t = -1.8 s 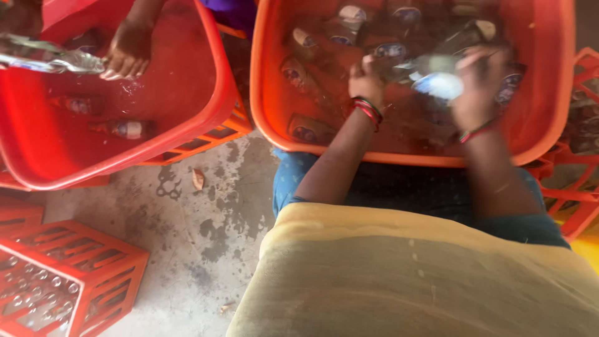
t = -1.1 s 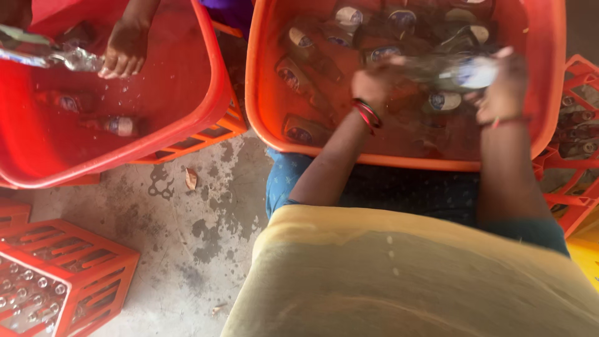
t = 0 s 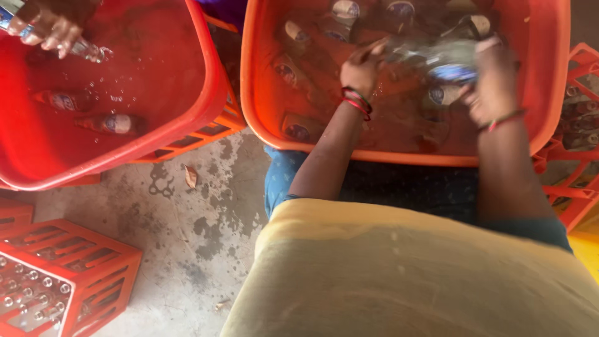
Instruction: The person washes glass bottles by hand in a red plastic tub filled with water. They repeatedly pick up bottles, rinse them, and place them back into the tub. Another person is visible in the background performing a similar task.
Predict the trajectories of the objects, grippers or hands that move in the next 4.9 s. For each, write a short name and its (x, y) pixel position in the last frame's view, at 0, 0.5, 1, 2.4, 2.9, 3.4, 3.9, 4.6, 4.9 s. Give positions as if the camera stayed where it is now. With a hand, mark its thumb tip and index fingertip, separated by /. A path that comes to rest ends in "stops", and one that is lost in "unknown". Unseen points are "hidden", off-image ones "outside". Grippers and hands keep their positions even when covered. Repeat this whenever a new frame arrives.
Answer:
clear glass bottle with blue label: (442, 59) (479, 49) (465, 48) (430, 45) (432, 47) stops
left hand: (382, 50)/(382, 45) (393, 52)/(372, 24) (398, 41)/(387, 5) (364, 37)/(382, 34) (364, 40)/(382, 41) (365, 41)/(381, 47) (364, 41)/(383, 46) (365, 43)/(383, 55) (366, 43)/(385, 54)
right hand: (490, 38)/(477, 50) (517, 26)/(494, 37) (512, 32)/(482, 36) (462, 43)/(481, 24) stops

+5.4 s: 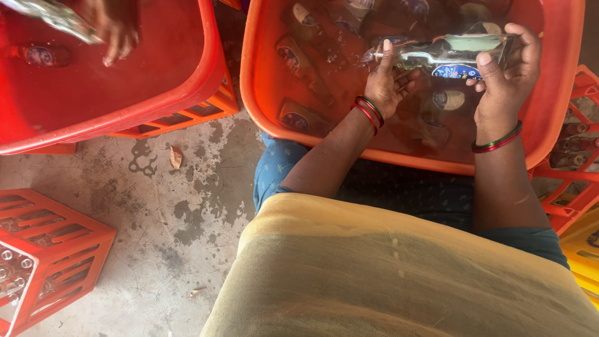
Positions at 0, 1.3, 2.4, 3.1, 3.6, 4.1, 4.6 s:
clear glass bottle with blue label: (455, 56) (457, 58) (469, 65) outside (588, 140) (525, 153) hidden
clear glass bottle with blue label and red top: (300, 65) (300, 65) (300, 65) (300, 65) (300, 65) (299, 66) (373, 44)
left hand: (386, 42)/(403, 57) (390, 45)/(414, 62) (422, 50)/(430, 62) (574, 120)/outside (355, 69)/(365, 58) (319, 83)/(322, 72) (381, 53)/(380, 19)
right hand: (483, 53)/(507, 33) (483, 54)/(506, 34) (475, 65)/(511, 44) unknown

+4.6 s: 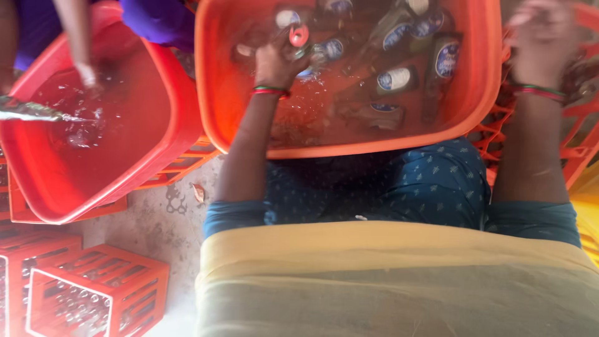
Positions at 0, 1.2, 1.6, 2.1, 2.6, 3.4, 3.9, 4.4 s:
clear glass bottle with blue label and red top: (298, 51) (378, 48) (381, 46) (379, 37) (384, 31) (391, 35) (374, 47) (365, 38)
left hand: (314, 54)/(301, 25) (322, 47)/(322, 36) (332, 44)/(333, 42) (323, 43)/(321, 38) (333, 38)/(333, 34) (342, 38)/(348, 41) (338, 37)/(337, 30) (310, 21)/(309, 18)
right hand: (518, 25)/(524, 19) (422, 18)/(403, 36) (426, 17)/(416, 21) (416, 15)/(409, 24) (417, 22)/(414, 19) outside/(431, 12) (420, 22)/(419, 19) (420, 12)/(404, 29)

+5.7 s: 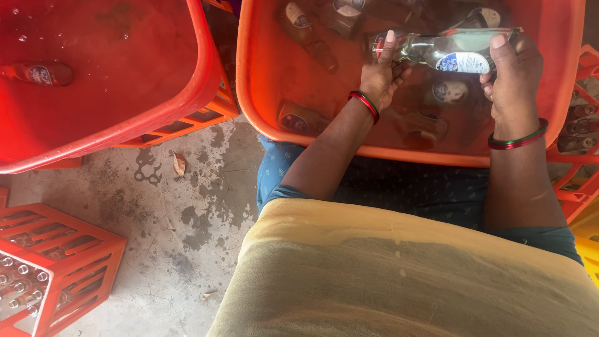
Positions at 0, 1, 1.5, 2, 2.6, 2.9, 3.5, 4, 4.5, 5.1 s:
clear glass bottle with blue label and red top: (454, 51) (455, 51) (457, 51) (461, 51) (464, 55) (465, 55) (472, 58) (486, 57) (486, 56) (491, 57)
left hand: (391, 36)/(399, 49) (390, 37)/(402, 57) (389, 39)/(402, 59) (388, 43)/(404, 64) (393, 46)/(408, 65) (394, 48)/(412, 71) (401, 53)/(418, 85) (407, 57)/(416, 85) (410, 53)/(416, 74) (396, 52)/(405, 77)
right hand: (500, 36)/(497, 55) (501, 34)/(496, 46) (500, 37)/(500, 51) (496, 50)/(504, 49) (497, 48)/(506, 50) (497, 50)/(506, 50) (491, 53)/(508, 47) (527, 49)/(531, 55) (543, 37)/(537, 53) (528, 55)/(543, 48)

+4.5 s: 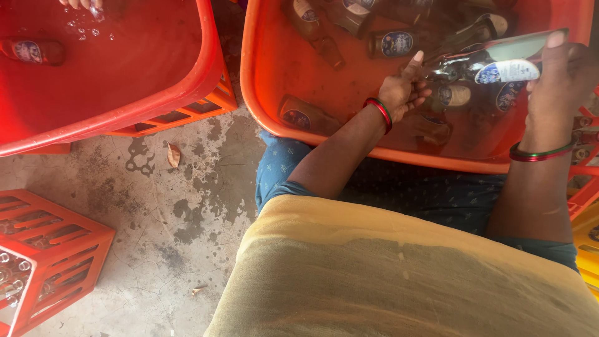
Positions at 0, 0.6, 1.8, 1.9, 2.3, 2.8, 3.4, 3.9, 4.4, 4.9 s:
clear glass bottle with blue label and red top: (496, 62) (504, 63) outside outside (588, 154) (594, 135) hidden hidden hidden hidden
clear glass bottle with blue label and orange top: (314, 26) (314, 26) (314, 26) (314, 26) (314, 21) (359, 38) (416, 37) (472, 44) (482, 47) (488, 39)
left hand: (420, 54)/(423, 77) (406, 53)/(412, 78) unknown
right hand: (555, 46)/(546, 62) (541, 63)/(556, 57) outside outside (578, 149)/outside (576, 134)/(585, 133) (423, 57)/(428, 39) (509, 36)/(473, 52) (516, 34)/(506, 38) (530, 28)/(504, 39)

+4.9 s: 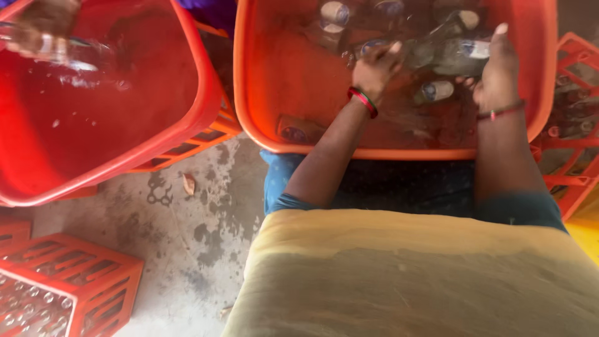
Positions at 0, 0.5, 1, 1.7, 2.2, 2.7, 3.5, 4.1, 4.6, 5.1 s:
clear glass bottle with blue label and orange top: (452, 55) (439, 67) (423, 67) (423, 62) (433, 45) (442, 47) (433, 48) (426, 49) (424, 51) (421, 55)
left hand: (384, 51)/(386, 51) (392, 50)/(390, 45) (377, 50)/(384, 53) (377, 44)/(374, 44) (373, 37)/(358, 30) (373, 46)/(390, 44) (371, 45)/(382, 56) (368, 44)/(383, 55) (368, 46)/(386, 55) (369, 48)/(388, 61)
right hand: (492, 38)/(472, 50) (489, 35)/(477, 44) (460, 55)/(462, 45) (478, 36)/(463, 49) (490, 42)/(483, 30) (486, 56)/(504, 21) (473, 56)/(501, 13) (466, 57)/(497, 15) (460, 59)/(492, 15) (453, 60)/(484, 19)

